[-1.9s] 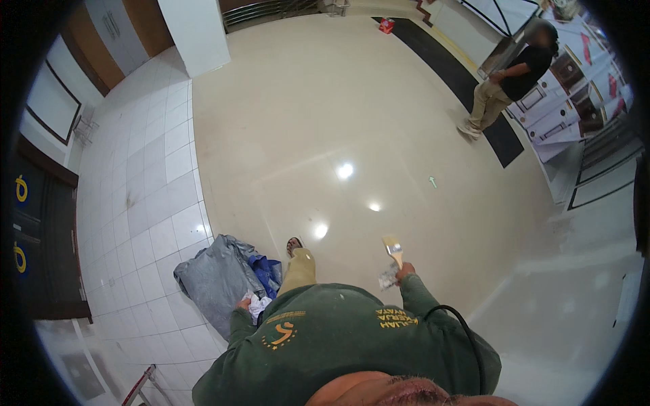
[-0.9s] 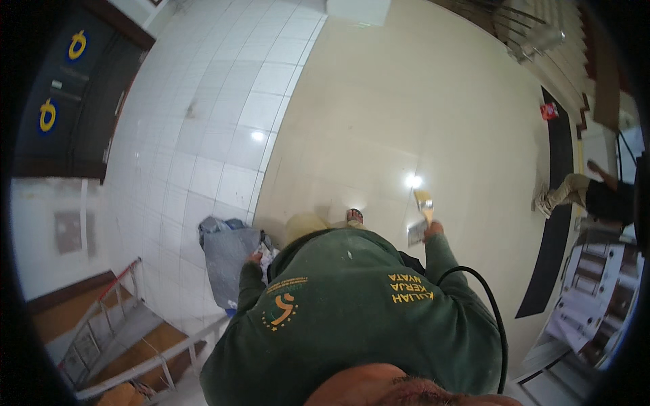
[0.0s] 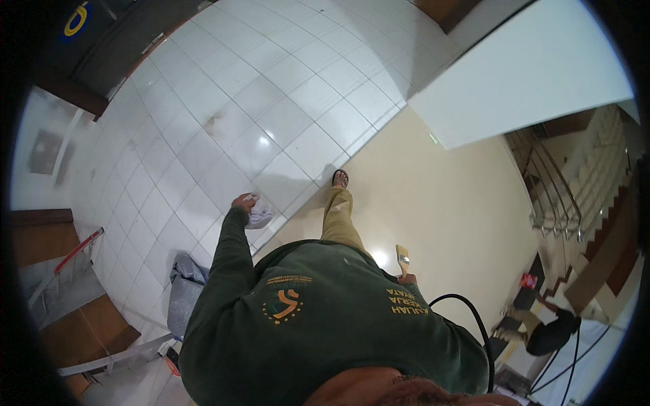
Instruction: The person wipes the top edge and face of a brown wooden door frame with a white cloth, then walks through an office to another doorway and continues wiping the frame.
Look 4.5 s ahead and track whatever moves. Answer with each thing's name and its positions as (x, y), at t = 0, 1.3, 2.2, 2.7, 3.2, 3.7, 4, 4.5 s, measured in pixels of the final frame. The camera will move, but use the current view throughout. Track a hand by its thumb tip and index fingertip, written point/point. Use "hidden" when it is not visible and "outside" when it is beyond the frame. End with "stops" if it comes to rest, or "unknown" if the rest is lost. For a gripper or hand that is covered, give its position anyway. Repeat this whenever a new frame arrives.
wooden-handled paintbrush: (403, 260) (381, 74) outside outside outside outside outside outside
large crumpled white cloth: (259, 213) (277, 13) hidden hidden hidden hidden hidden hidden
left hand: (254, 201)/(254, 195) (274, 5)/(276, 7) outside outside outside outside outside outside
right hand: (398, 275)/(403, 279) (383, 77)/(388, 84) outside outside outside outside outside outside

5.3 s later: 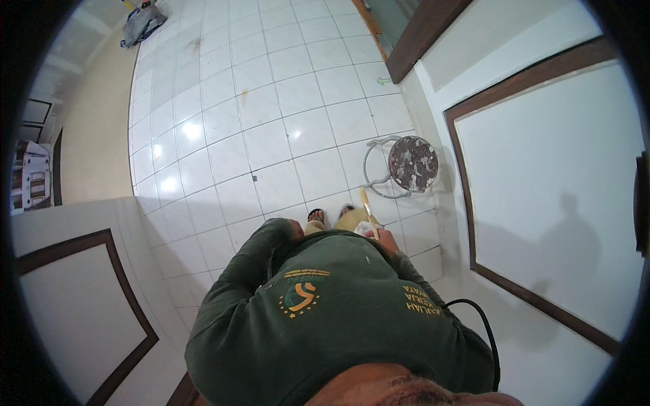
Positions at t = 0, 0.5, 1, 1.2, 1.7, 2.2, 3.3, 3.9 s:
wooden-handled paintbrush: (369, 211) (348, 132) (375, 101) (368, 97) (360, 98) (374, 87) (384, 87) hidden
flat paint-stained scraper: (364, 229) (350, 149) (361, 107) (350, 97) (340, 95) (372, 95) (395, 88) (406, 85)
large crumpled white cloth: hidden hidden hidden hidden (288, 40) (314, 66) (342, 66) (355, 69)
left hand: (299, 243)/(300, 241) (293, 161)/(291, 164) (304, 73)/(301, 80) (299, 60)/(298, 67) (297, 47)/(298, 52) (327, 64)/(324, 71) (347, 53)/(351, 58) (358, 55)/(363, 62)
right hand: (366, 238)/(368, 236) (357, 151)/(360, 152) (361, 111)/(361, 117) (350, 102)/(350, 106) (343, 103)/(342, 103) (369, 98)/(373, 97) (384, 89)/(390, 88) (411, 88)/(412, 87)

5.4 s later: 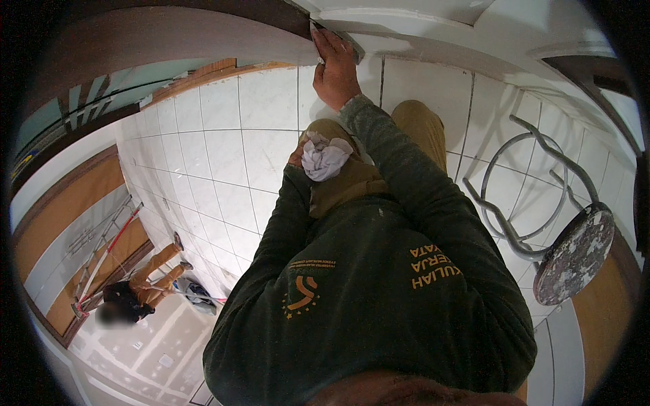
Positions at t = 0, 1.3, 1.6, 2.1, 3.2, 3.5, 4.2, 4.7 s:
flat paint-stained scraper: (318, 30) (319, 36) (321, 41) (337, 37) (326, 40) stops
right hand: (323, 63)/(315, 30) (323, 51)/(319, 28) (321, 51)/(316, 29) (330, 47)/(326, 27) stops

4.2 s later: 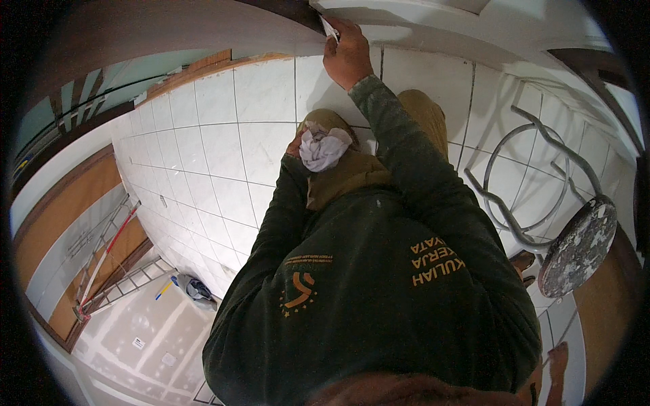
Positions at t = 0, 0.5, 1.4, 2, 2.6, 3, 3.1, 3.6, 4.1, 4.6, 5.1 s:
flat paint-stained scraper: (330, 28) (328, 28) (324, 29) (325, 32) (319, 34) (324, 32) (330, 35) (319, 43) (330, 40) (335, 39) (319, 47)
right hand: (327, 37)/(323, 15) (327, 37)/(321, 15) (326, 38)/(319, 14) (322, 39)/(317, 15) (321, 39)/(314, 15) (326, 39)/(320, 16) (329, 41)/(323, 19) (328, 53)/(322, 28) (331, 49)/(327, 27) (334, 49)/(329, 27) (324, 53)/(319, 30)

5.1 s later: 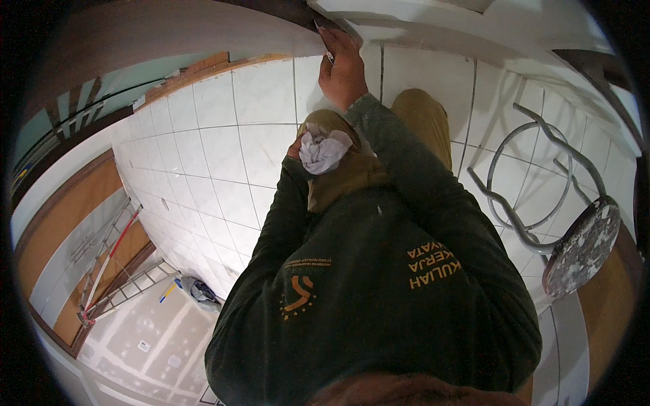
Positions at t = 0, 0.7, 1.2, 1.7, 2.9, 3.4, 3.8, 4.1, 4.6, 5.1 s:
flat paint-stained scraper: (326, 46) (349, 41) (366, 103) (357, 117) hidden hidden hidden hidden hidden hidden
large crumpled white cloth: (324, 151) (327, 149) (318, 148) (318, 149) (327, 143) (338, 154) (338, 152) stops
small white rag: hidden hidden hidden hidden (307, 18) (319, 26) (318, 19) (305, 17) (318, 16) outside
left hand: (303, 132)/(318, 126) (310, 136)/(323, 126) (295, 136)/(313, 127) (294, 135)/(313, 126) (306, 125)/(309, 111) (322, 133)/(327, 121) stops
right hand: (331, 52)/(326, 28) (348, 54)/(347, 33) (374, 101)/(379, 90) (365, 109)/(370, 97) (316, 27)/(322, 11) (328, 25)/(327, 13) (327, 19)/(327, 10) (322, 20)/(319, 9) (312, 12)/(310, 3) outside

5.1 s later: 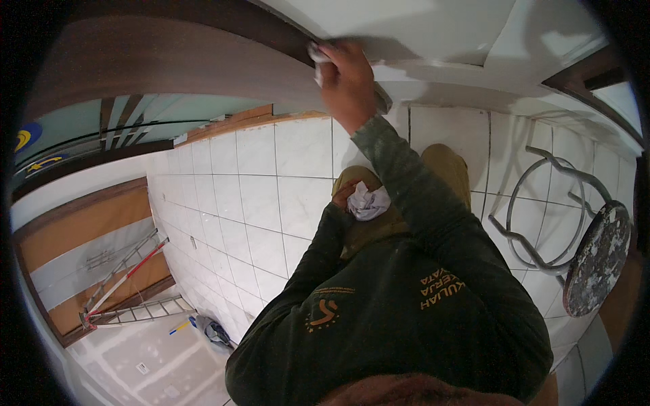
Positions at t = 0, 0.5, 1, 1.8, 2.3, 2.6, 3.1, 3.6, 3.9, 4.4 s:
large crumpled white cloth: (368, 202) (370, 200) (374, 196) (362, 210) (357, 214) (353, 216) (351, 217) (352, 216) (352, 214) (356, 211)
small white rag: (319, 59) (299, 50) (315, 46) (385, 104) (389, 111) (386, 108) (368, 109) (382, 110) (367, 107) (356, 155)
left hand: (354, 185)/(360, 176) (357, 182)/(367, 174) (356, 180)/(365, 174) (346, 190)/(353, 187) (342, 193)/(351, 190) (344, 195)/(351, 190) (336, 195)/(346, 190) (340, 195)/(348, 190) (339, 194)/(348, 190) (340, 185)/(351, 174)
right hand: (330, 58)/(324, 47) (308, 51)/(299, 36) (322, 58)/(312, 40) (382, 107)/(383, 96) (388, 110)/(389, 104) (387, 110)/(387, 103) (375, 113)/(375, 100) (384, 110)/(382, 104) (372, 107)/(372, 98) (364, 153)/(357, 138)

